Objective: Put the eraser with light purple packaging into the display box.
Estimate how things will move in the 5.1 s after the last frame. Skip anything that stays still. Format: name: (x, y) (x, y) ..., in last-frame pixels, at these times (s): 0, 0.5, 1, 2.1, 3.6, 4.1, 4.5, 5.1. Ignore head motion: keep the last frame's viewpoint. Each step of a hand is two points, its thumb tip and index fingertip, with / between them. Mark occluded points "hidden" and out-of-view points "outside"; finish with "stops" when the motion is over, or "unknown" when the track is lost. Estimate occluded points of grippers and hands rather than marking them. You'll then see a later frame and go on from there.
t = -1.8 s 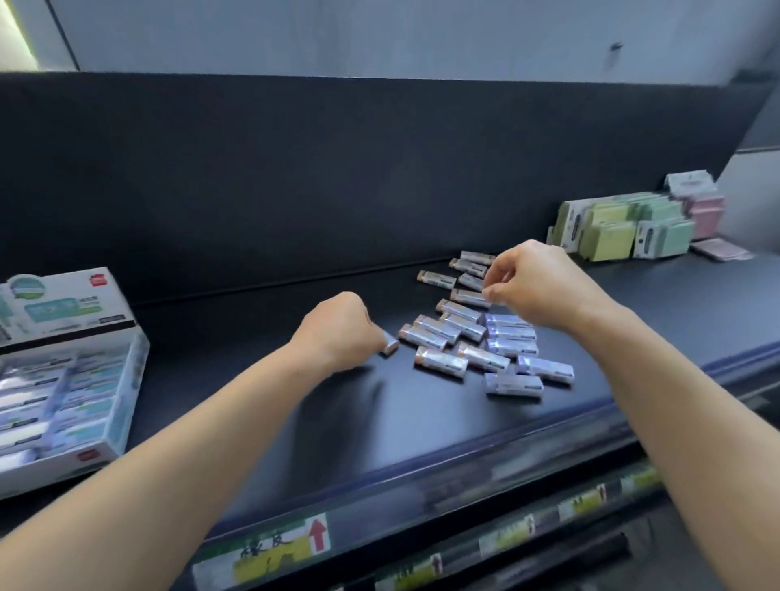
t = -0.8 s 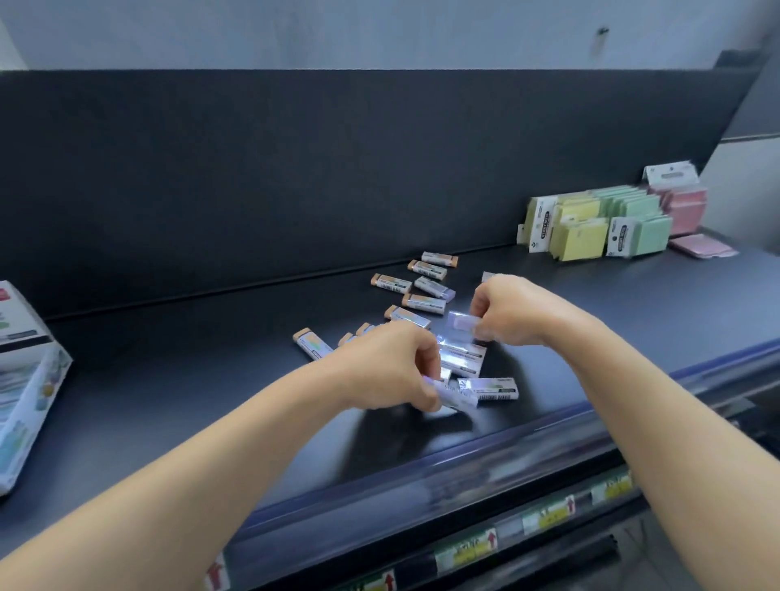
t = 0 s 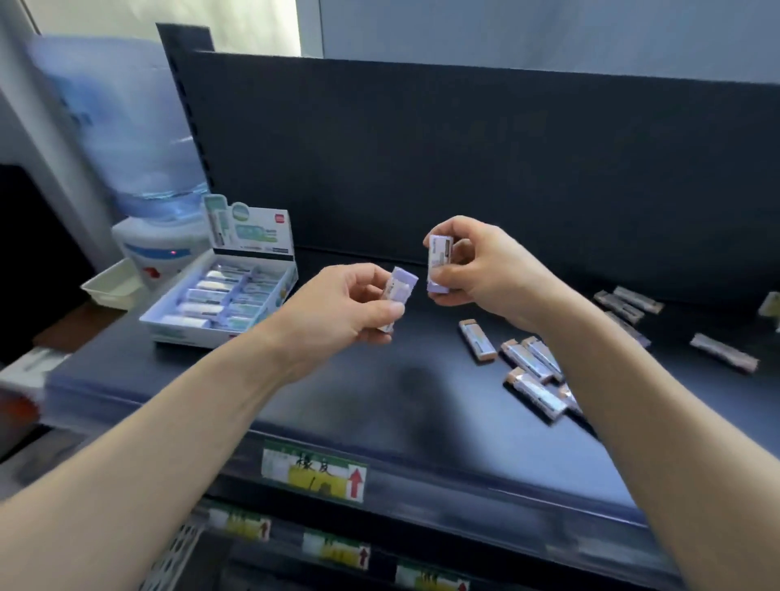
light purple eraser: (396, 296) (233, 260) (250, 276) (260, 283) hidden hidden hidden hidden
light purple eraser: (439, 263) (285, 229) (262, 257) (267, 268) hidden hidden hidden hidden
light purple eraser: (639, 422) (639, 422) (639, 422) (639, 422) (639, 422) (646, 423) (598, 336) (287, 261)
light purple eraser: (647, 407) (647, 407) (647, 407) (647, 407) (647, 407) (654, 403) (644, 310) (326, 244)
left hand: (403, 309)/(409, 301) (244, 266)/(240, 255) (250, 272)/(241, 261) (250, 270)/(249, 272) (633, 413)/(637, 412) (640, 425)/(634, 407) (599, 354)/(600, 347) (294, 260)/(286, 248)
right hand: (432, 273)/(424, 250) (292, 235)/(294, 216) (276, 255)/(265, 250) (281, 254)/(274, 258) (673, 392)/(685, 403) (672, 418)/(682, 407) (665, 301)/(655, 307) (323, 234)/(330, 223)

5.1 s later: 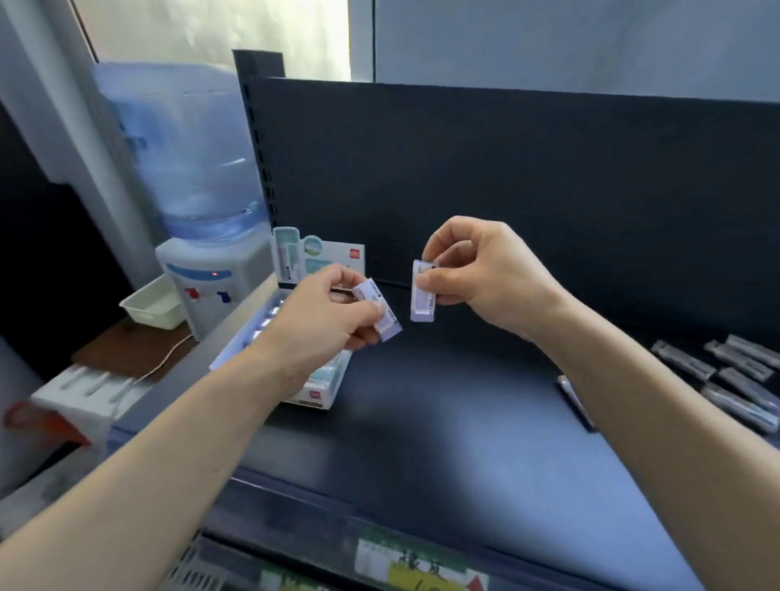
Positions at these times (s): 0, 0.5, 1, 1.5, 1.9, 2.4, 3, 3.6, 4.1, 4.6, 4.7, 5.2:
light purple eraser: (377, 310) (290, 325) (297, 340) (314, 346) (315, 347) hidden hidden hidden hidden hidden hidden hidden
light purple eraser: (423, 291) (315, 317) (321, 329) (321, 327) (320, 332) hidden hidden hidden hidden hidden hidden hidden
light purple eraser: outside outside outside outside outside outside outside (774, 442) (570, 391) (296, 339) (304, 350) (291, 366)
light purple eraser: outside outside outside outside outside outside outside (771, 394) (625, 328) (324, 303) (316, 315) (306, 351)
left hand: (382, 307)/(376, 294) (293, 316)/(290, 306) (292, 331)/(284, 320) (312, 333)/(303, 330) (323, 303)/(324, 302) (634, 384)/(641, 394) outside outside (579, 384)/(575, 365) (295, 337)/(275, 317) (299, 349)/(281, 329) (294, 357)/(287, 365)
right hand: (417, 279)/(428, 268) (319, 306)/(309, 293) (322, 315)/(312, 315) (334, 312)/(324, 314) (342, 281)/(338, 286) (710, 375)/(706, 382) outside (760, 399)/(760, 398) (623, 323)/(602, 295) (326, 300)/(313, 285) (317, 307)/(302, 295) (302, 342)/(288, 333)

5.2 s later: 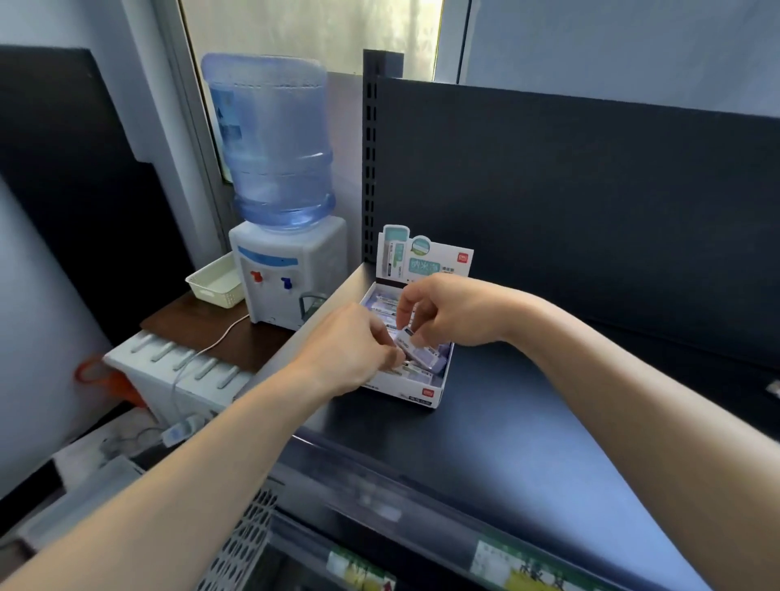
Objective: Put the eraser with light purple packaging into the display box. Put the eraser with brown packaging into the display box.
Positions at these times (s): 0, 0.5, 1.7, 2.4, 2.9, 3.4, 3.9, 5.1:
brown eraser: outside outside outside outside outside outside (445, 293) (393, 300)
brown eraser: outside outside outside outside outside outside (488, 276) (401, 289)
left hand: (406, 353)/(400, 360) (389, 348)/(416, 349) (610, 343)/(636, 363) outside outside outside (456, 294)/(449, 292) (393, 292)/(372, 289)
right hand: (412, 339)/(400, 328) (415, 329)/(401, 322) (619, 356)/(617, 363) outside outside outside (485, 271)/(506, 281) (420, 280)/(412, 282)

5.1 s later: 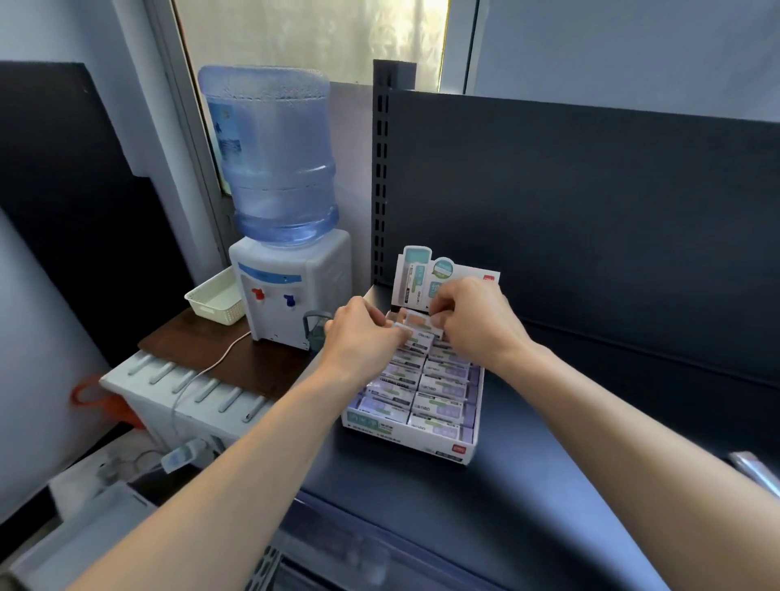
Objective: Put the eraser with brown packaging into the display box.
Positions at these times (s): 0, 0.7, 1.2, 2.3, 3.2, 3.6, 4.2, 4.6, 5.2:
brown eraser: outside outside outside (744, 459) (394, 345) (400, 362) (394, 368) stops
brown eraser: hidden hidden hidden outside (424, 338) (406, 344) (405, 351) stops
left hand: (411, 324)/(387, 321) (401, 319)/(376, 291) (689, 366)/(703, 367) (774, 474)/(735, 436) (406, 332)/(379, 326) (405, 346)/(378, 335) (385, 315)/(371, 298) (669, 400)/(678, 403) outside
right hand: (441, 311)/(431, 312) (447, 299)/(428, 300) (754, 390)/(724, 380) outside (434, 332)/(427, 331) (417, 339)/(413, 338) (452, 316)/(434, 318) (699, 398)/(681, 402) outside

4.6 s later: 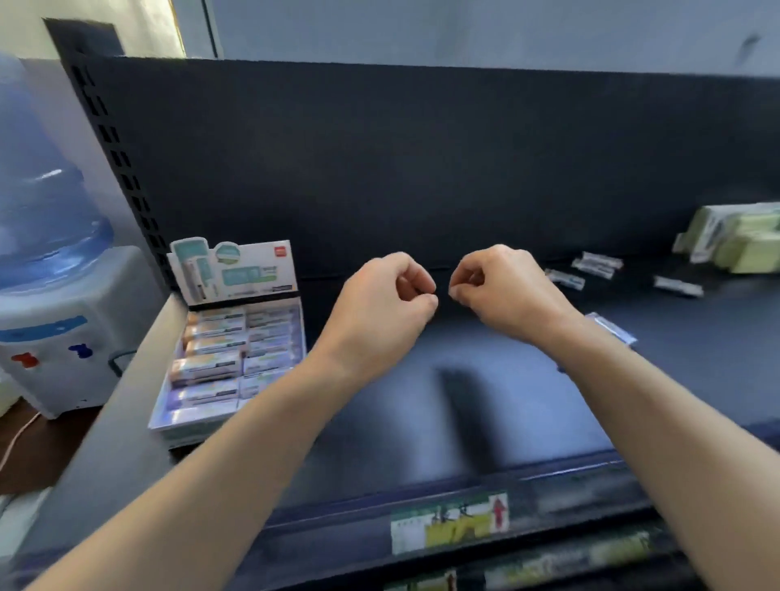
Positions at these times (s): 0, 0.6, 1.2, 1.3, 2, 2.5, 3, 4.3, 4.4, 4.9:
brown eraser: hidden (587, 366) (501, 339) (444, 335) (181, 396) (197, 405) (191, 412) hidden hidden (248, 401)
brown eraser: hidden (578, 323) (481, 297) (434, 295) (212, 365) (209, 368) (204, 377) hidden hidden hidden
left hand: (429, 293)/(434, 292) (594, 371)/(572, 341) (495, 331)/(495, 326) (440, 328)/(437, 324) (188, 372)/(163, 364) (189, 391)/(184, 386) (186, 415)/(184, 399) (236, 327)/(245, 322) (307, 315)/(319, 311) (598, 331)/(600, 328)
right hand: (455, 284)/(447, 293) (575, 324)/(585, 327) (477, 297)/(491, 300) (427, 295)/(440, 296) (213, 364)/(217, 344) (221, 370)/(220, 353) (213, 360)/(196, 362) (309, 309)/(289, 308) (350, 294)/(341, 294) (626, 305)/(617, 305)

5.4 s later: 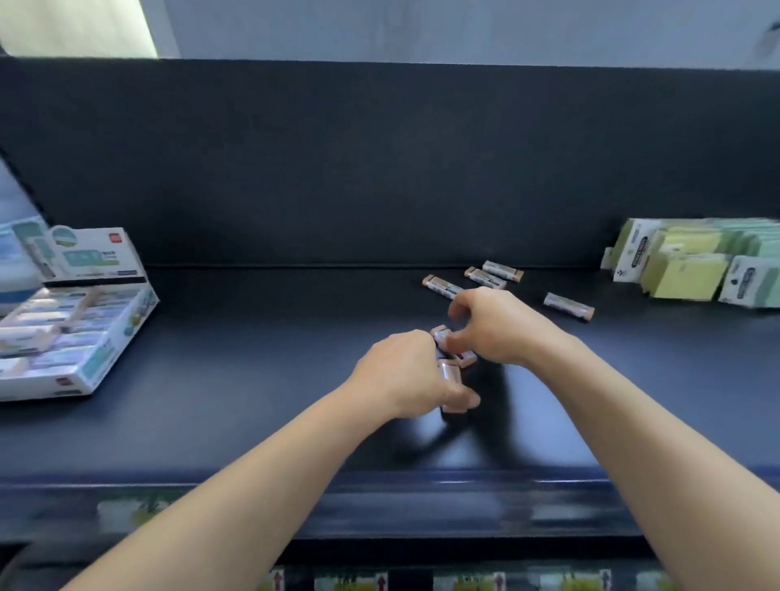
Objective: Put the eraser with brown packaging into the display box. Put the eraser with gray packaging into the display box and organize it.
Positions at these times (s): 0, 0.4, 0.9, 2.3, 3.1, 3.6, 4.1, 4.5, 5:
brown eraser: (452, 385) (422, 378) (136, 293) (91, 295) (91, 301) (91, 301) hidden hidden hidden
brown eraser: (453, 345) (429, 317) (186, 262) (107, 279) (114, 283) stops
brown eraser: (442, 288) (442, 288) (442, 288) (442, 288) (442, 288) (442, 288) (442, 288) (449, 290) (428, 295)
brown eraser: (568, 306) (568, 306) (568, 306) (568, 306) (568, 306) (568, 306) (568, 306) (566, 306) (505, 291)
left hand: (475, 396)/(435, 388) (412, 385)/(402, 382) (133, 307)/(131, 299) (87, 292)/(97, 285) (91, 266)/(95, 251) (262, 269)/(265, 268) (459, 289)/(459, 287) (436, 292)/(444, 277) (423, 309)/(420, 296)
right hand: (435, 335)/(450, 320) (425, 321)/(421, 319) (197, 256)/(189, 245) (133, 271)/(120, 272) (177, 255)/(169, 258) (341, 280)/(330, 280) (587, 301)/(574, 296) (568, 316)/(573, 290) (515, 306)/(512, 299)

